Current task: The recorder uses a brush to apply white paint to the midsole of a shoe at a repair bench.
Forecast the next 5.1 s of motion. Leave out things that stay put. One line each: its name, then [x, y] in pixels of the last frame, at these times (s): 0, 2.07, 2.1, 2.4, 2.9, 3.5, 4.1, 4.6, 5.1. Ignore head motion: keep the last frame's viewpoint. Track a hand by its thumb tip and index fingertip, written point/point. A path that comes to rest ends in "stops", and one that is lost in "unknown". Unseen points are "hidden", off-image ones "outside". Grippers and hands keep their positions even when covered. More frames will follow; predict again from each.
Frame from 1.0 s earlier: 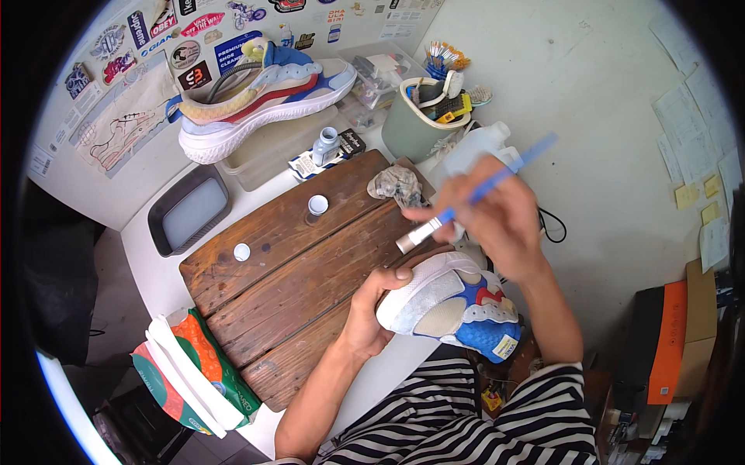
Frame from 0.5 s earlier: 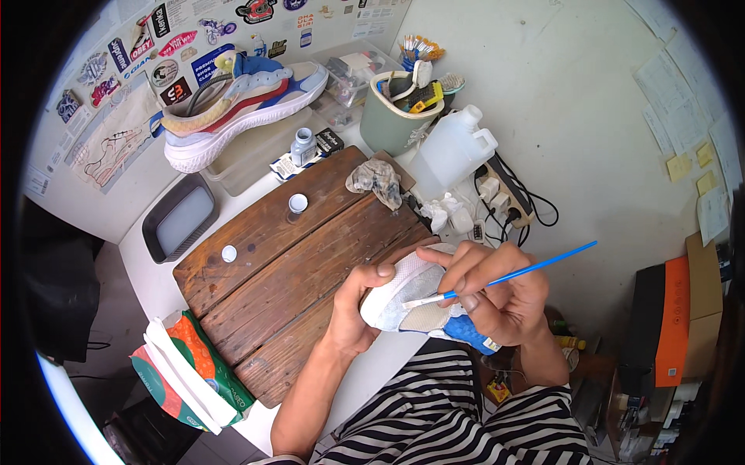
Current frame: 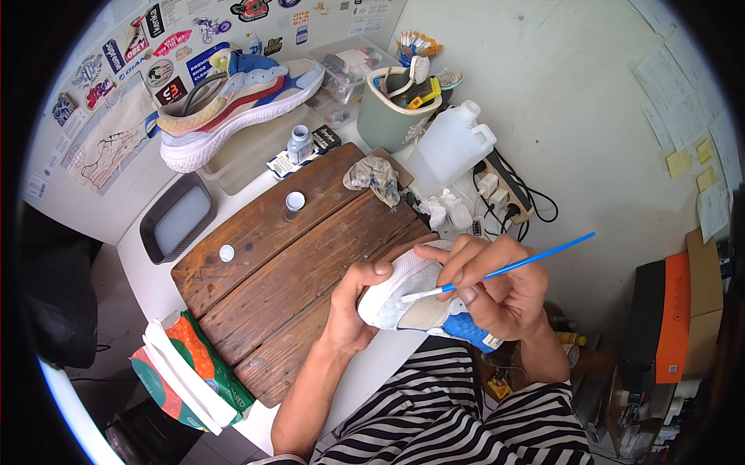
blue-handled paintbrush: [497, 272] [505, 284] [505, 283] [504, 309] [504, 263] [319, 156] [343, 138] [482, 260] [481, 264]
left hand: [379, 267]/[414, 250] [377, 266]/[415, 249] [377, 266]/[415, 249] [375, 267]/[412, 252] [363, 260]/[404, 258] [363, 254]/[407, 254] [370, 255]/[411, 249] [366, 260]/[407, 255] [368, 261]/[405, 253]
right hand: [457, 289]/[462, 283] [456, 296]/[460, 291] [457, 294]/[461, 288] [454, 315]/[459, 306] [452, 280]/[457, 274] [308, 181]/[308, 174] [330, 167]/[325, 163] [450, 278]/[457, 264] [445, 280]/[449, 269]

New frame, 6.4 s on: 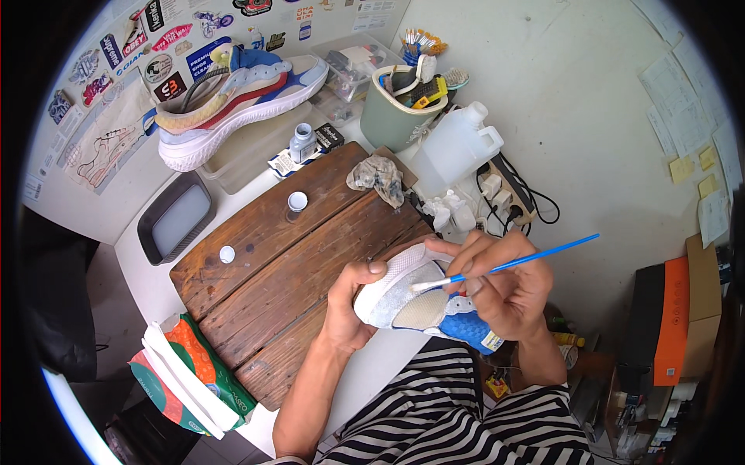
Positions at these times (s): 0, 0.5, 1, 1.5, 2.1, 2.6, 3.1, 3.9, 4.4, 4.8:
blue-handled paintbrush: [504, 266] [502, 265] [493, 276] [488, 276] [503, 297] [502, 293] [360, 147] [320, 150] [484, 254] [481, 260]
left hand: [372, 265]/[412, 255] [371, 266]/[409, 263] [376, 267]/[413, 255] [369, 266]/[410, 259] [377, 266]/[414, 253] [374, 266]/[412, 255] [366, 253]/[408, 254] stops
right hand: [465, 280]/[470, 271] [464, 277]/[468, 272] [445, 298]/[448, 291] [432, 300]/[436, 292] [448, 299]/[456, 296] [450, 297]/[456, 291] [345, 176]/[339, 169] [311, 182]/[309, 178] [448, 270]/[450, 264] [441, 278]/[443, 275]

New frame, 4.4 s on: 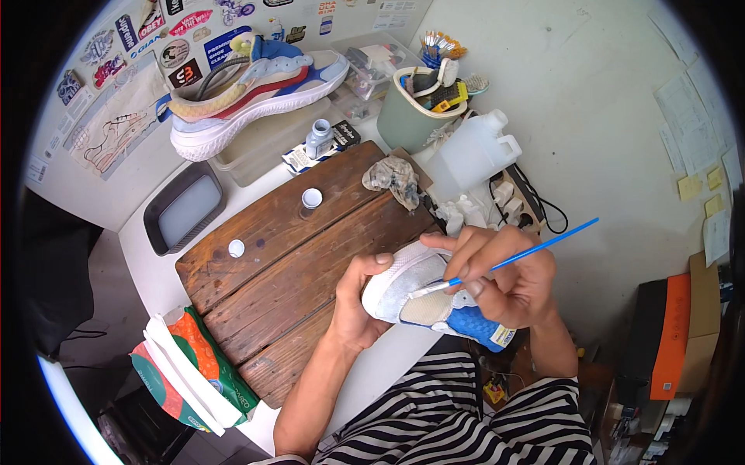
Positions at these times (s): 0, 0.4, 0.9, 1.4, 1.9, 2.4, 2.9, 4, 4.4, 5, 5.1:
blue-handled paintbrush: [504, 263] [500, 268] [505, 263] [507, 272] [499, 286] [507, 296] [513, 277] [513, 271] [504, 273] [517, 285] [506, 317]
white, blue and red sneaker: [438, 294] [437, 297] [438, 296] [438, 296] [427, 294] [426, 292] [436, 293] [438, 293] [436, 295] [435, 294] [423, 290]
right hand: [467, 277]/[471, 271] [459, 284]/[462, 282] [465, 278]/[468, 272] [466, 285]/[468, 282] [448, 300]/[455, 296] [461, 307]/[466, 302] [466, 286]/[474, 283] [466, 284]/[474, 278] [453, 288]/[461, 280] [463, 297]/[472, 292] [452, 322]/[455, 319]

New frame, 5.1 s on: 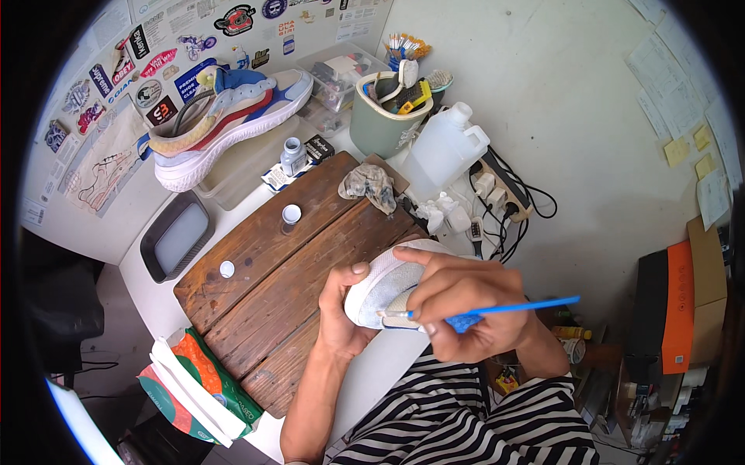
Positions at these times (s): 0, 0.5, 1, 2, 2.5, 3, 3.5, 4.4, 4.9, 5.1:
blue-handled paintbrush: [478, 310] [472, 332] [479, 255] [306, 172] [372, 152] [501, 279] [495, 284] [493, 282] [504, 276] [506, 280]
white, blue and red sneaker: [405, 291] [401, 289] [422, 295] [425, 303] [424, 306] [428, 315] stops
left hand: [350, 265]/[397, 260] [351, 267]/[399, 262] [354, 266]/[399, 264] [367, 281]/[413, 255] [367, 287]/[425, 254] [373, 298]/[429, 259] stops
right hand: [424, 319]/[424, 316] [419, 325]/[420, 324] [429, 282]/[429, 276] [302, 200]/[301, 194] [353, 173]/[350, 164] [475, 289]/[477, 281] [463, 301]/[465, 287] [465, 292]/[467, 287] [473, 292]/[477, 280] [472, 295]/[474, 285]

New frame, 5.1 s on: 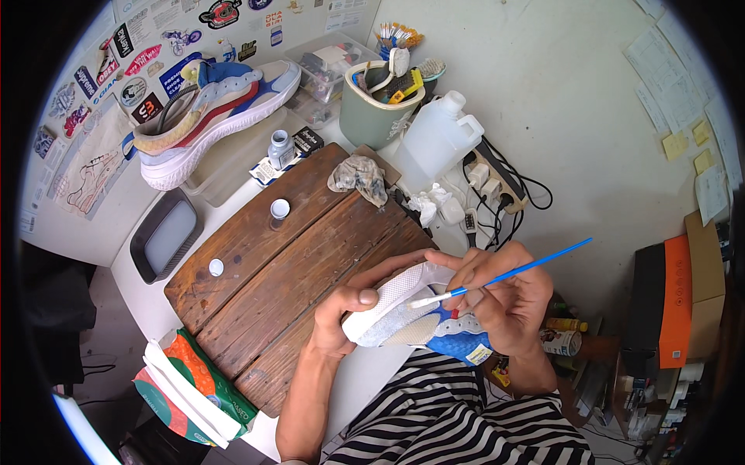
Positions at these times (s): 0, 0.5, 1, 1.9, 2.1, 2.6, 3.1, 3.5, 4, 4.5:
blue-handled paintbrush: [502, 277] [494, 278] [502, 283] [500, 290] [510, 260] [299, 160] [302, 155] [481, 246] [489, 288] [491, 292]
right hand: [466, 293]/[469, 283] [459, 292]/[461, 283] [464, 294]/[469, 284] [454, 306]/[458, 296] [471, 272]/[473, 263] [291, 190]/[289, 184] [293, 186]/[289, 179] [456, 259]/[458, 252] [455, 301]/[462, 290] [455, 302]/[462, 296]

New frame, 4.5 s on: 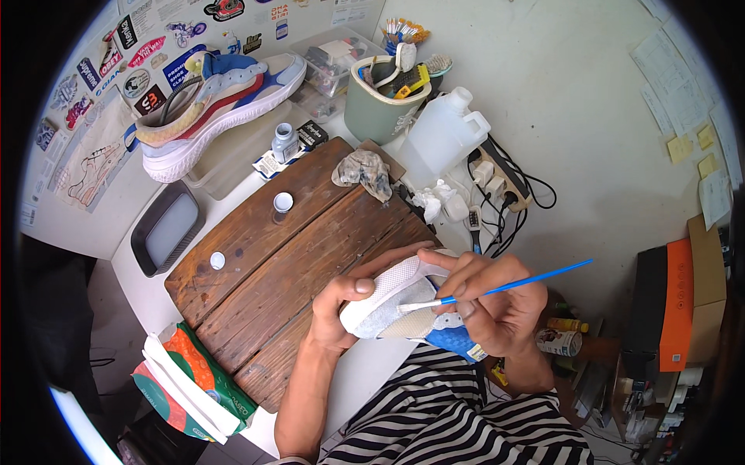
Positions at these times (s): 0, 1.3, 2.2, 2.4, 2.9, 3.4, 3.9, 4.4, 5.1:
blue-handled paintbrush: [496, 289] [505, 292] [501, 271] [508, 249] [304, 154] [300, 151] [509, 261] [499, 278] [499, 282]
right hand: [459, 299]/[466, 293] [457, 302]/[464, 292] [458, 287]/[462, 275] [473, 261]/[475, 250] [295, 186]/[292, 180] [290, 179]/[287, 175] [484, 270]/[488, 265] [474, 292]/[474, 281] [474, 291]/[473, 285]

